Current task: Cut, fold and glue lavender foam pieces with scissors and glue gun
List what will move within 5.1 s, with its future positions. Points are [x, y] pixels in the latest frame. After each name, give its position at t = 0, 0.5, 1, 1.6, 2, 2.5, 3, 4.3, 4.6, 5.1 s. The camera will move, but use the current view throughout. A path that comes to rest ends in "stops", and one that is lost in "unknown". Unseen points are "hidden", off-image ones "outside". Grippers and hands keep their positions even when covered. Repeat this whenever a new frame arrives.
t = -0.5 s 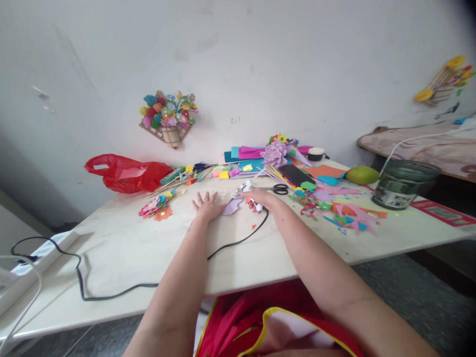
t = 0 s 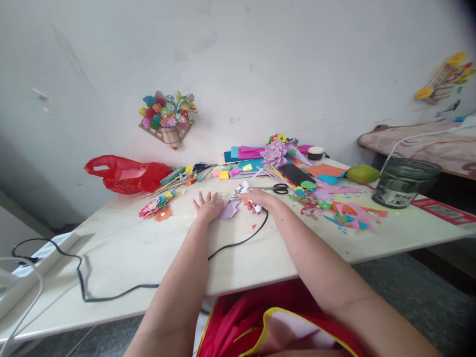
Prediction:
lavender scalloped foam strip: [230, 209] [231, 208] [232, 207] [230, 212] [231, 210] [228, 214] [227, 214] [226, 219] stops

